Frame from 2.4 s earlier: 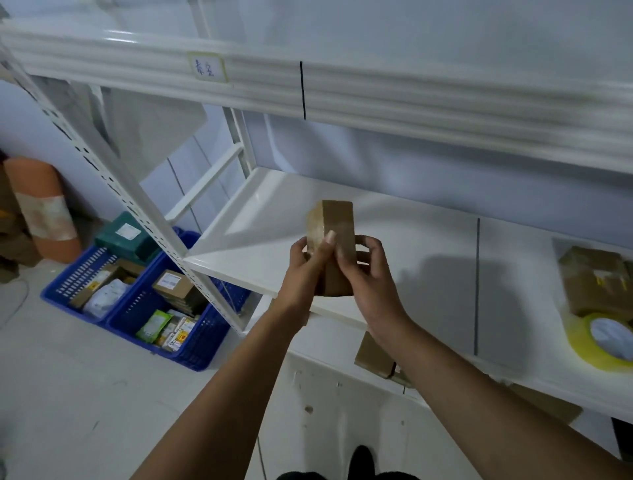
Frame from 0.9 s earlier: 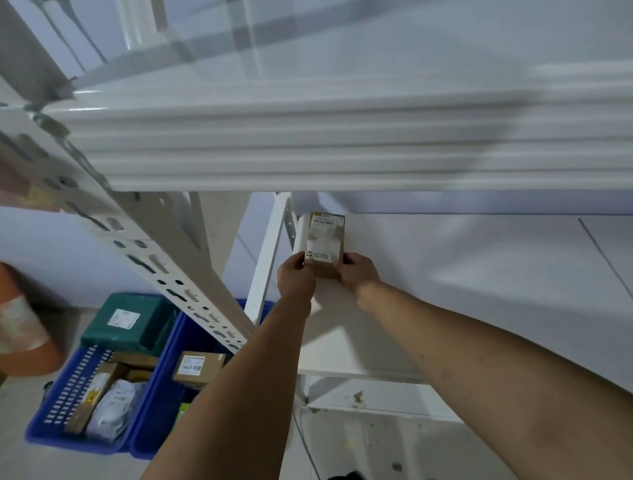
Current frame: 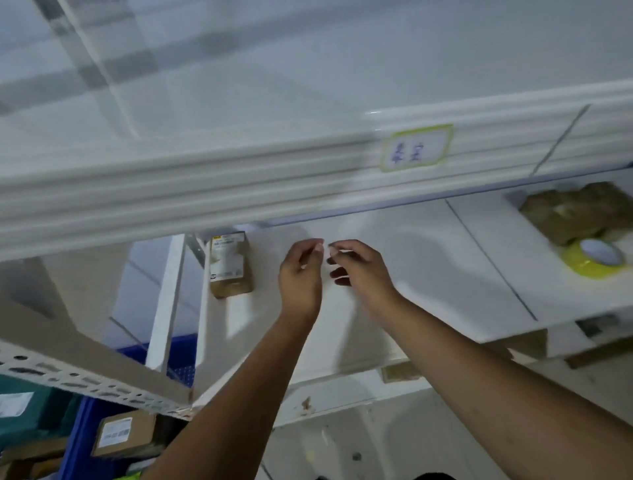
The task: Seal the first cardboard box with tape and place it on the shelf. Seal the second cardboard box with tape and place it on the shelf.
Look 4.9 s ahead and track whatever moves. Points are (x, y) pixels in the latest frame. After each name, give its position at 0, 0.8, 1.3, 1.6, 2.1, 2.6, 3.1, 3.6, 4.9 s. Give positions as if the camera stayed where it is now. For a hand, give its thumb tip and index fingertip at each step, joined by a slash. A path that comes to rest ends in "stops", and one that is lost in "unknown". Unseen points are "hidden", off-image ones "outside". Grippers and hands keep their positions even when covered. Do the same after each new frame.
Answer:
cardboard box with yellow-red sticker: (556, 217) (556, 217) (556, 217) (557, 213) (554, 204) (618, 226) (631, 238) (567, 244) (562, 256)
yellow tape roll: (595, 257) (595, 257) (595, 257) (595, 257) (595, 257) (595, 257) (595, 257) (595, 257) (620, 241)
left hand: (316, 250)/(321, 244) outside (588, 250)/(599, 244) (565, 222)/(552, 233) (575, 211)/(554, 214) outside/(618, 218) outside (579, 247)/(574, 250) (582, 235)/(579, 232)
right hand: (333, 253)/(330, 252) outside outside (618, 221)/(608, 207) (610, 226)/(595, 206) outside outside (628, 215)/(606, 218) (625, 252)/(625, 248)

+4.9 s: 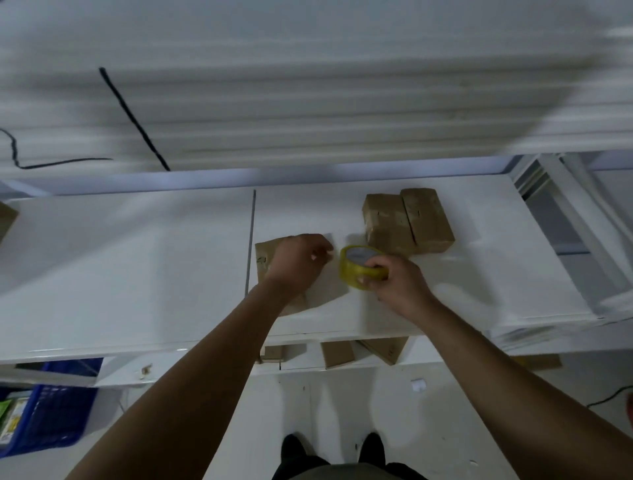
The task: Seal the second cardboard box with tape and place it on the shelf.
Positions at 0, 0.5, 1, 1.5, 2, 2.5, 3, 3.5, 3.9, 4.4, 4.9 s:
cardboard box with yellow-red sticker: (277, 274) (277, 274) (277, 274) (287, 270) (268, 280) (268, 287) (269, 294) (272, 292) (269, 295) (269, 294) (260, 293)
yellow tape roll: (362, 266) (324, 245) (327, 262) (334, 264) (334, 269) (348, 268) stops
small pink box cutter: hidden (392, 291) (392, 291) (392, 291) (392, 291) (393, 291) (394, 291) (395, 292) (326, 276) (304, 294) (330, 310)
left hand: (325, 252)/(329, 248) (240, 244)/(243, 242) (250, 260)/(255, 263) (278, 244)/(279, 265) (246, 258)/(264, 267) (246, 265)/(227, 262) (251, 267)/(266, 292) (251, 267)/(266, 282) (251, 271)/(268, 283) (250, 276)/(262, 279) (240, 273)/(260, 286)
right hand: (357, 281)/(360, 276) (294, 235)/(326, 242) (282, 250)/(319, 248) (293, 246)/(332, 246) (320, 244)/(353, 262) (339, 278)/(354, 279) (346, 278)/(357, 276) (384, 296)/(406, 293) (322, 275)/(322, 272) (307, 301)/(312, 302) (335, 309)/(331, 300)

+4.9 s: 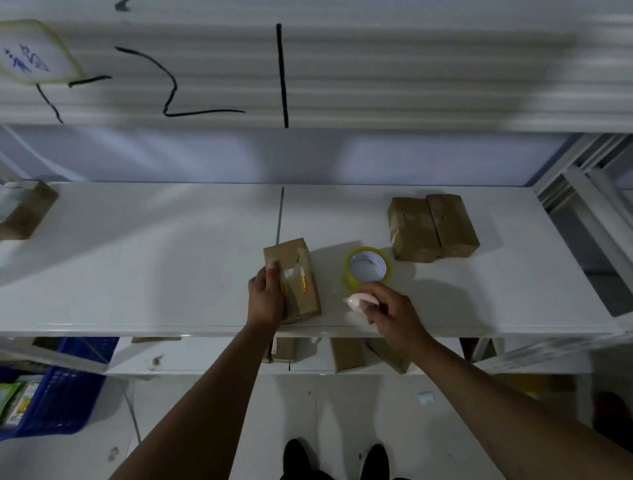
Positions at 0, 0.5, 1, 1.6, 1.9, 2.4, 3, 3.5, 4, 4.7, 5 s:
cardboard box with yellow-red sticker: (293, 280) (325, 274) (346, 268) (328, 283) (287, 272) (290, 276) (290, 276) (290, 276) (290, 276) (290, 276) (295, 278)
yellow tape roll: (367, 268) (367, 268) (367, 268) (367, 268) (365, 271) (366, 270) (368, 271) (346, 258) (347, 278) stops
small pink box cutter: (361, 301) (415, 263) (424, 286) stops
left hand: (271, 262)/(290, 277) (300, 251)/(318, 251) (307, 250)/(325, 243) (312, 255)/(317, 254) (268, 247)/(270, 254) (337, 277)/(339, 251) (339, 279)/(341, 280) (304, 260)/(310, 252) (263, 251)/(271, 249) (269, 266)/(258, 259) (293, 248)/(294, 273)
right hand: (362, 302)/(358, 294) (403, 262)/(410, 258) (365, 253)/(346, 255) (331, 245)/(331, 259) (352, 263)/(360, 260) (366, 298)/(372, 285) (381, 295)/(383, 283) (343, 258)/(358, 258) (308, 248)/(344, 263) (300, 257)/(334, 261) (310, 256)/(338, 265)

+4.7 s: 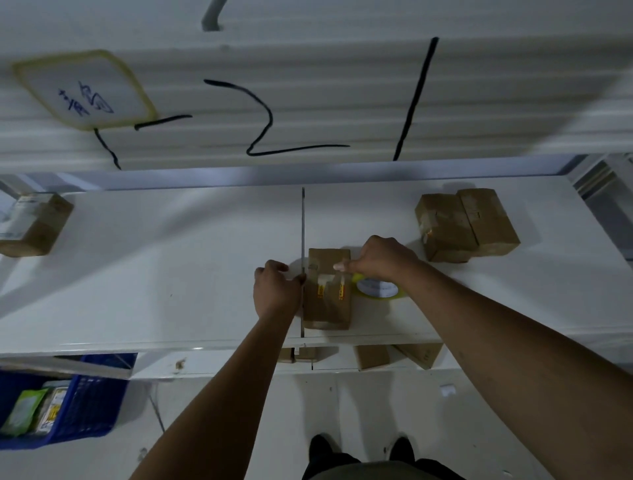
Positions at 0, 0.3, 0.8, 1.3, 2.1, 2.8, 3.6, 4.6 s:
cardboard box with yellow-red sticker: (327, 288) (333, 290) (344, 277) (374, 268) (373, 281) (366, 275) (374, 270) (362, 264)
yellow tape roll: (378, 284) (381, 286) (400, 266) (427, 271) (451, 287) (429, 260) (414, 259) (417, 260)
left hand: (299, 275)/(286, 267) (325, 256)/(326, 282) (331, 253)/(331, 261) (338, 247)/(374, 259) (352, 251)/(365, 257) (334, 243)/(355, 254) (390, 244)/(372, 252) (330, 240)/(352, 245)
right hand: (332, 265)/(368, 267) (342, 263)/(373, 272) (399, 252)/(424, 266) (392, 234)/(433, 248) (417, 261)/(460, 267) (441, 244)/(441, 257) (392, 231)/(409, 251) (404, 228)/(416, 256)

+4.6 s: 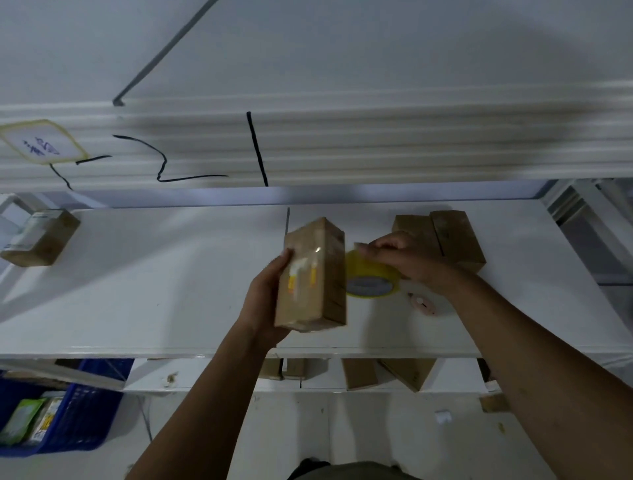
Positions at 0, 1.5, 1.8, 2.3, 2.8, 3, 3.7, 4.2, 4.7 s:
cardboard box with yellow-red sticker: (313, 275) (312, 291) (310, 290) (313, 290) (305, 286) (304, 289) (275, 295) (344, 271) (367, 269)
small pink box cutter: (421, 304) (418, 295) (347, 281) (341, 294) (396, 314) (409, 301) (425, 296) stops
left hand: (291, 254)/(315, 260) (291, 271)/(300, 274) (290, 270)/(299, 274) (294, 271)/(305, 274) (280, 270)/(295, 279) (280, 272)/(292, 276) (249, 280)/(268, 294) (301, 244)/(315, 240) (323, 245)/(357, 253)
right hand: (355, 244)/(372, 271) (415, 294)/(425, 300) (347, 276)/(354, 284) (343, 300)/(343, 294) (394, 316)/(404, 314) (408, 312)/(420, 298) (367, 300)/(363, 272) (367, 248)/(341, 260) (384, 256)/(367, 269)

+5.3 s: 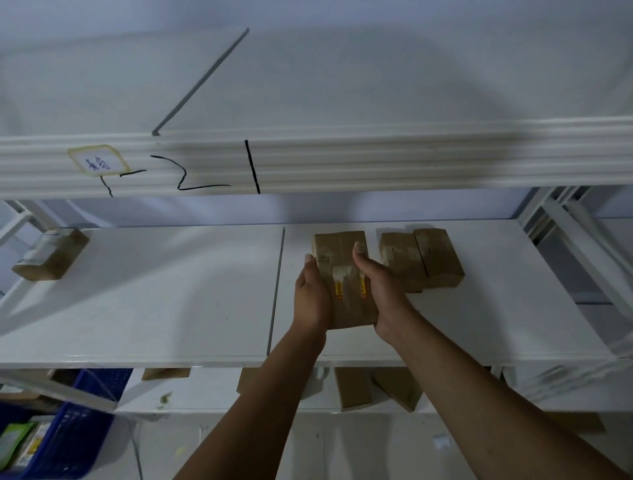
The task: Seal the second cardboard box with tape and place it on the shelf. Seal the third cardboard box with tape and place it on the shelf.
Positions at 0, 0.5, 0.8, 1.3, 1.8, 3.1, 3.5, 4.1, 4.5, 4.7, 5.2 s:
cardboard box with yellow-red sticker: (344, 279) (351, 282) (355, 287) (350, 272) (341, 278) outside outside (29, 250) (28, 249) (15, 246) (7, 251)
left hand: (304, 256)/(334, 260) (332, 254)/(345, 266) (331, 257)/(344, 270) (321, 253)/(343, 256) (304, 270)/(319, 270) (12, 298)/(18, 286) (20, 278)/(24, 267) (51, 272)/(54, 252) (45, 272)/(51, 254) (46, 270)/(59, 251) (141, 279)/(147, 278)
right hand: (350, 239)/(341, 254) (360, 245)/(356, 276) (360, 248)/(357, 290) (376, 259)/(366, 266) (349, 281)/(352, 260) (46, 284)/(60, 268) (50, 273)/(54, 268) (73, 262)/(76, 257) (69, 261)/(82, 256) (74, 256)/(105, 249) (151, 280)/(155, 273)

